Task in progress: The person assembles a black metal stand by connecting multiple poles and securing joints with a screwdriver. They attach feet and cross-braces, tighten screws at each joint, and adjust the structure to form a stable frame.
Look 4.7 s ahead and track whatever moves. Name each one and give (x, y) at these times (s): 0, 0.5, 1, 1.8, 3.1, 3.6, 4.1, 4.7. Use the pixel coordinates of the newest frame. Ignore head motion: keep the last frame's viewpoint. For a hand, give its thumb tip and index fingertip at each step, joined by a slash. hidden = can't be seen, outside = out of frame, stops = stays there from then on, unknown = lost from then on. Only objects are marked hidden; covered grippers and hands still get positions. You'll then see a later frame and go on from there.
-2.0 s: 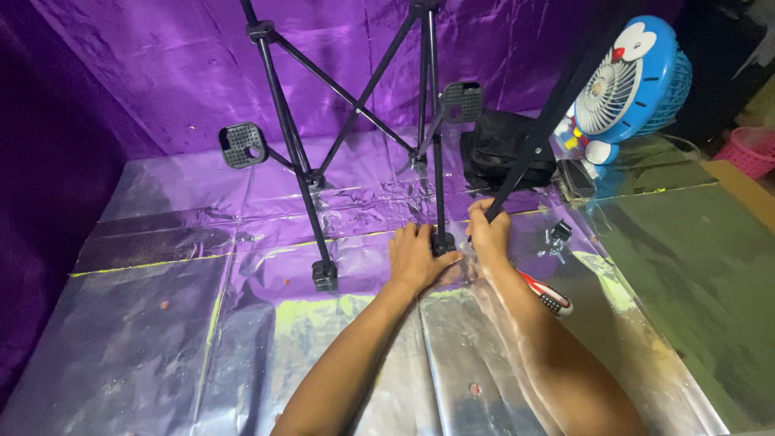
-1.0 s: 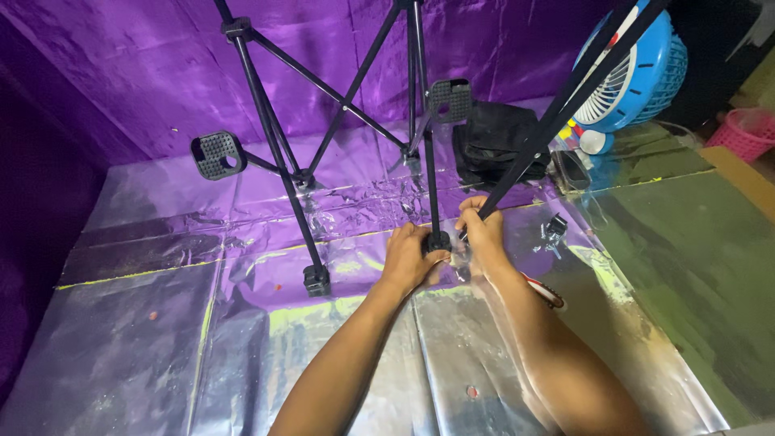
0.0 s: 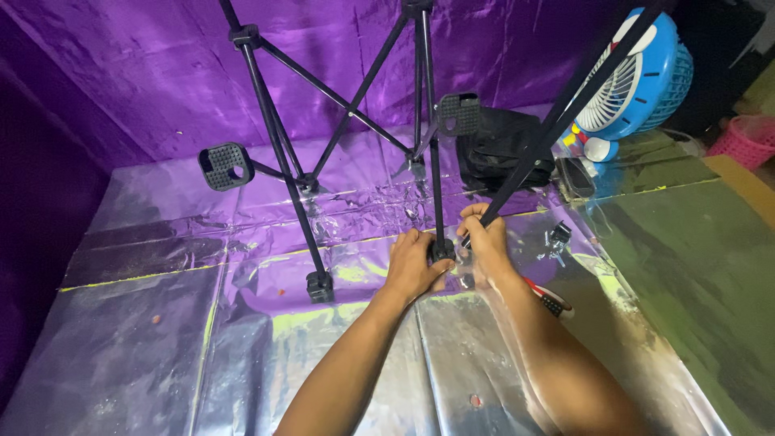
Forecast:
pair of black cross-brace poles: (552, 128) (546, 123) (549, 114) (544, 114) (546, 139) (545, 134) (552, 129) (512, 111)
right hand: (469, 220)/(465, 215) (464, 219)/(461, 216) (465, 218)/(460, 212) (463, 221)/(461, 216) (472, 219)/(468, 216) (468, 219)/(465, 216) (468, 220)/(465, 217) (449, 220)/(448, 207)

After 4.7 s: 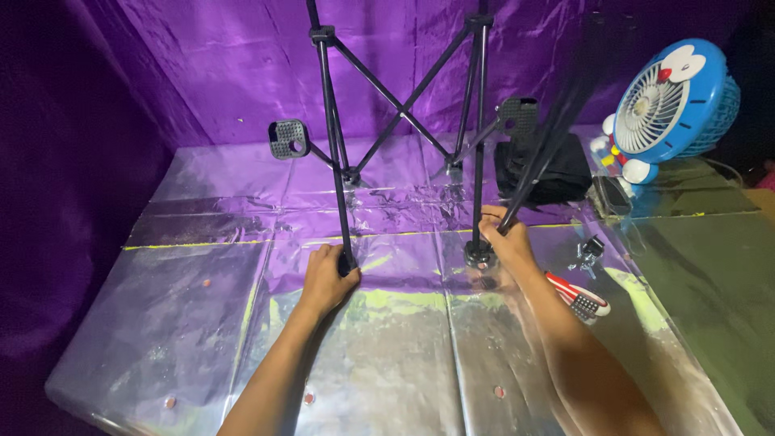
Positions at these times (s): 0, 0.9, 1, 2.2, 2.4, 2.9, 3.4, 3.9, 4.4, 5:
pair of black cross-brace poles: (557, 127) (552, 131) (565, 138) (538, 120) (552, 116) (524, 101) (510, 108) (532, 141) (505, 208) (487, 216)
left hand: (357, 273)/(342, 246) (342, 271)/(324, 247) (343, 274)/(325, 247) (349, 275)/(338, 238) (355, 263)/(347, 236) (368, 252)/(361, 229) (380, 246)/(368, 224) (380, 264)/(363, 229) stops
right hand: (483, 224)/(483, 212) (496, 215)/(495, 210) (502, 211)/(501, 210) (494, 220)/(488, 204) (487, 214)/(485, 202) (474, 206)/(474, 196) (468, 201)/(468, 190) (514, 215)/(529, 211) (506, 243)/(525, 236) (493, 245)/(506, 231)

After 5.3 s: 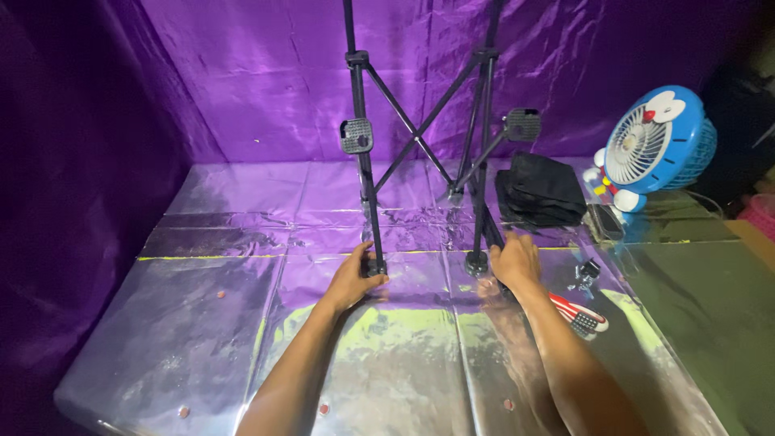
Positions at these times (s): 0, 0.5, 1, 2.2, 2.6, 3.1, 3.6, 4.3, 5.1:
black folding metal stand frame: (423, 148) (424, 147) (426, 145) (399, 177) (409, 177) (429, 184) (427, 185) (414, 193) (414, 193)
screwdriver with American flag handle: (557, 304) (557, 304) (557, 304) (557, 304) (557, 304) (557, 304) (557, 304) (604, 281) (388, 278)
left hand: (386, 279)/(371, 242) (370, 209)/(347, 182) (379, 179)/(377, 177) (428, 232)/(414, 226) (424, 238)/(411, 229) (403, 255)/(394, 240) (385, 263)/(382, 253) (314, 250)/(315, 244) (329, 214)/(327, 202)
right hand: (493, 247)/(507, 234) (465, 230)/(485, 217) (467, 221)/(484, 212) (445, 184)/(443, 168) (483, 205)/(482, 197) (565, 249)/(564, 248) (575, 274)/(591, 266) (577, 281)/(587, 280) (395, 248)/(357, 253)

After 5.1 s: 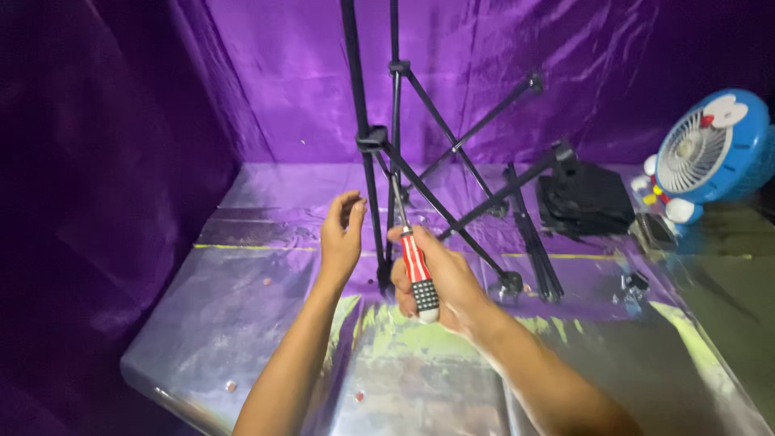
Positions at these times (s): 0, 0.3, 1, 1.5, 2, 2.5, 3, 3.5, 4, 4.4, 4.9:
screwdriver with American flag handle: (411, 248) (369, 222) (377, 213) (384, 212) (439, 223) (465, 229) (469, 236) (468, 233) (479, 230) (485, 239) (481, 244)
left hand: (361, 205)/(360, 194) (351, 157)/(346, 140) (372, 151)/(360, 123) (384, 112)/(399, 137) (372, 125)/(397, 139) (387, 127)/(412, 138) (392, 125)/(418, 140) (391, 124)/(415, 140) (393, 126)/(413, 143) (394, 125)/(411, 146) (408, 174)/(413, 142)
right hand: (420, 234)/(386, 236) (390, 216)/(368, 223) (396, 200)/(370, 212) (398, 200)/(377, 212) (453, 219)/(434, 220) (456, 217)/(467, 208) (442, 241)/(455, 217) (465, 235)/(475, 211) (481, 224)/(500, 211) (483, 230)/(510, 210) (473, 242)/(496, 215)

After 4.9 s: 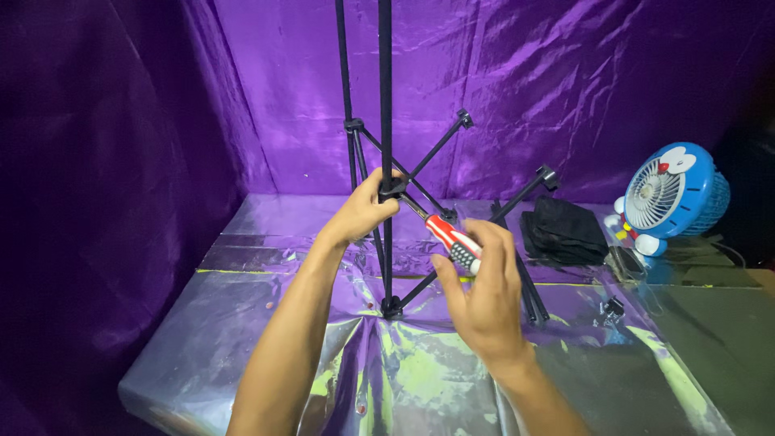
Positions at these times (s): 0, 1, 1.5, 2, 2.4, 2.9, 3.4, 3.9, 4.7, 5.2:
screwdriver with American flag handle: (437, 226) (438, 226) (438, 230) (447, 240) (437, 220) (399, 203) (410, 201) (395, 210) (407, 212) (410, 213)
left hand: (396, 205)/(401, 179) (405, 208)/(404, 182) (403, 208)/(403, 179) (402, 206)/(402, 174) (376, 179)/(399, 174) stops
right hand: (450, 257)/(467, 235) (450, 257)/(467, 230) (449, 261)/(467, 237) (469, 277)/(473, 248) (416, 219)/(419, 224) (396, 204)/(403, 196) (396, 197)/(406, 200) (395, 209)/(401, 198) (394, 204)/(404, 204) (394, 205)/(405, 210)

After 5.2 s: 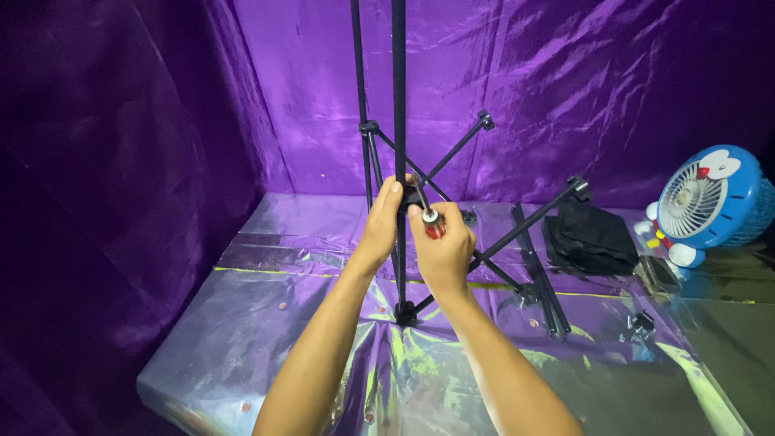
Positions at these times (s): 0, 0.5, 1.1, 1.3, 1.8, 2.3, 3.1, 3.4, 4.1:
screwdriver with American flag handle: (431, 220) (420, 233) (456, 310) (460, 314) (633, 315) (609, 314) (439, 363) stops
left hand: (394, 185)/(414, 182) (395, 186)/(413, 181) (384, 276)/(385, 271) (403, 317)/(401, 301) (412, 306)/(410, 301) (413, 297)/(410, 300) (413, 294)/(425, 304) stops
right hand: (414, 212)/(427, 217) (422, 227)/(426, 224) (444, 318)/(455, 319) (449, 322)/(458, 319) (616, 314)/(627, 318) (588, 310)/(601, 312) (441, 370)/(428, 360) (442, 370)/(430, 360) (447, 372)/(434, 364)

